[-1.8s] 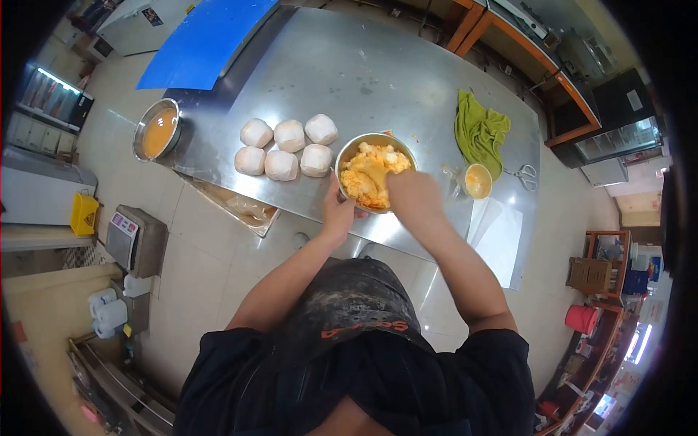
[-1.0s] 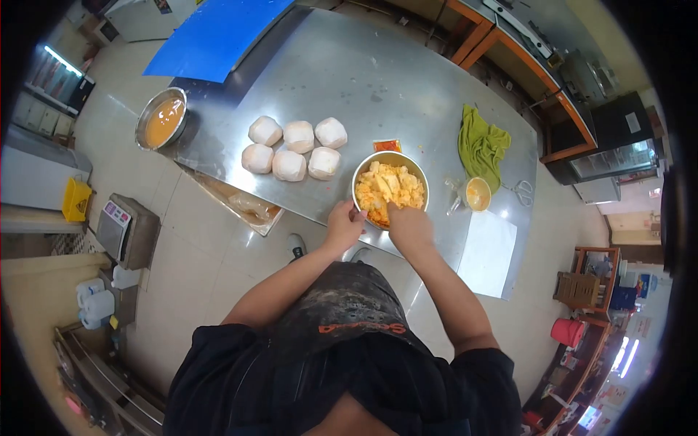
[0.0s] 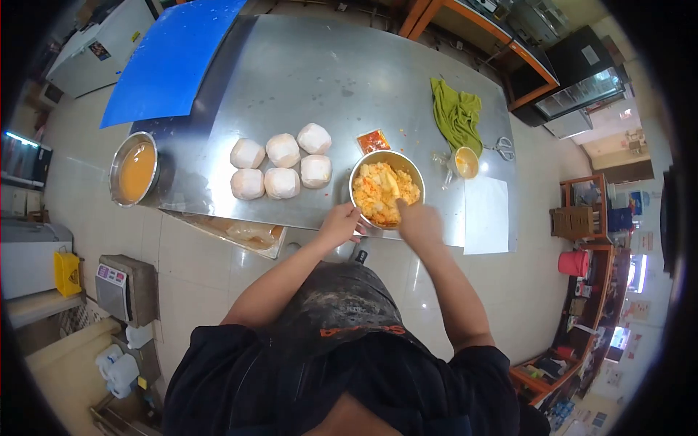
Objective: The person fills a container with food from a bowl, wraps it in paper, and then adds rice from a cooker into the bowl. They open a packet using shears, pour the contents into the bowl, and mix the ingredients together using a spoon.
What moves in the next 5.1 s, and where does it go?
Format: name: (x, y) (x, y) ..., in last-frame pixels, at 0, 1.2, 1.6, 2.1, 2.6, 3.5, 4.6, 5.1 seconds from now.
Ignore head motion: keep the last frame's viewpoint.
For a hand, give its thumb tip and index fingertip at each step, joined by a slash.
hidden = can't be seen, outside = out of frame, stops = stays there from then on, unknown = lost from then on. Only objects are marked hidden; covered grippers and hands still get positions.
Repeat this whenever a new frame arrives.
steel bowl of orange rice: (386, 189) (386, 172) stops
pale yellow rice paddle: (394, 189) (386, 197) (386, 195) (386, 195) (389, 186) (404, 173) (407, 159) (403, 153)
small round plastic-lined cup: (465, 163) (465, 163) (465, 163) (483, 158) (355, 233) (343, 199) (389, 177) (352, 196)
left hand: (359, 209)/(363, 218) (387, 255)/(388, 246) (380, 233)/(374, 215) (437, 248)/(428, 236) (315, 246)/(350, 207) (328, 205)/(336, 185) (369, 160)/(379, 154) (327, 192)/(344, 176)
right hand: (405, 213)/(406, 212) (402, 222)/(403, 219) (432, 197)/(440, 176) (478, 174)/(487, 135) (406, 201)/(414, 181) (421, 177)/(420, 174) (446, 171)/(438, 160) (432, 165)/(429, 160)

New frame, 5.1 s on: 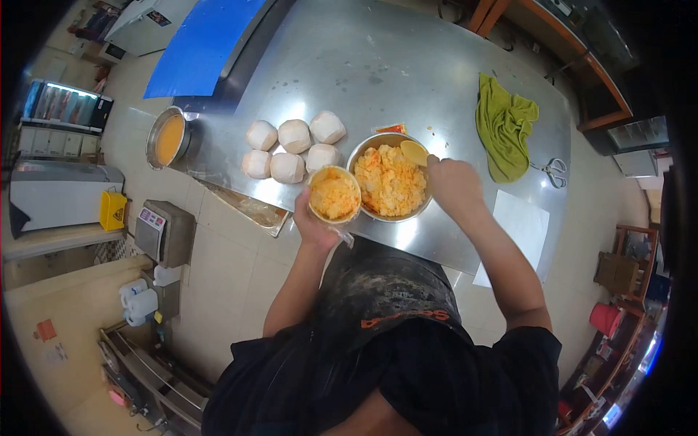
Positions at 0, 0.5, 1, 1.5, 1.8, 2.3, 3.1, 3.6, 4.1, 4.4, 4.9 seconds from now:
pale yellow rice paddle: (419, 155) (399, 166) (383, 172) (413, 149) (385, 166) (394, 178) (373, 176) (392, 166) (391, 194) (403, 155) (390, 153)
small round plastic-lined cup: (334, 196) (333, 195) (329, 188) (349, 158) (377, 164) (386, 180) (372, 172) (326, 178) (324, 177) (336, 161) (352, 162)
left hand: (302, 189)/(330, 173) (304, 183)/(332, 174) (306, 172)/(331, 167) (321, 141)/(347, 135) (356, 140)/(383, 137) (358, 158)/(389, 150) (339, 154)/(366, 144) (300, 166)/(323, 158) (296, 165)/(324, 156) (308, 144)/(336, 138) (324, 141)/(358, 137)
right hand: (439, 177)/(438, 170) (410, 176)/(411, 175) (393, 179)/(393, 183) (433, 170)/(435, 169) (401, 216)/(400, 199) (426, 207)/(429, 203) (404, 197)/(407, 196) (412, 182)/(414, 176) (411, 211)/(415, 213) (429, 180)/(434, 182) (422, 181)/(423, 178)

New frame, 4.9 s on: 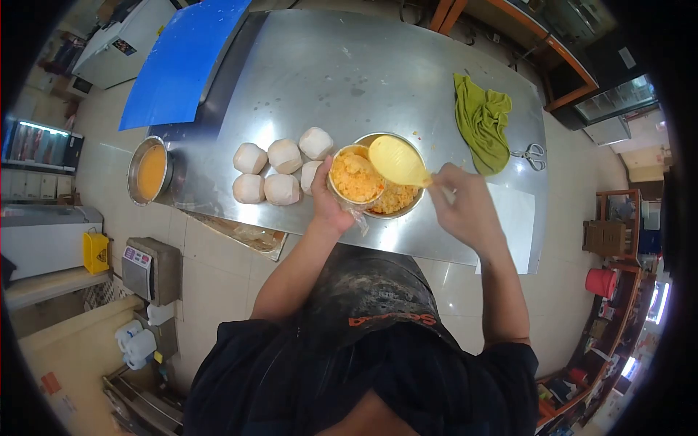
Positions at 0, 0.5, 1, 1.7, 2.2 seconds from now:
pale yellow rice paddle: (404, 165) (394, 179) (398, 170) (407, 173) (462, 200)
small round plastic-lined cup: (357, 177) (372, 174) (374, 174) (342, 180) (497, 227)
left hand: (327, 158)/(359, 151) (343, 158)/(374, 146) (345, 152)/(376, 148) (306, 171)/(345, 156) (494, 210)/(499, 208)
right hand: (433, 187)/(433, 184) (414, 203)/(418, 203) (416, 192)/(423, 192) (409, 199)/(409, 186) (509, 271)/(516, 264)

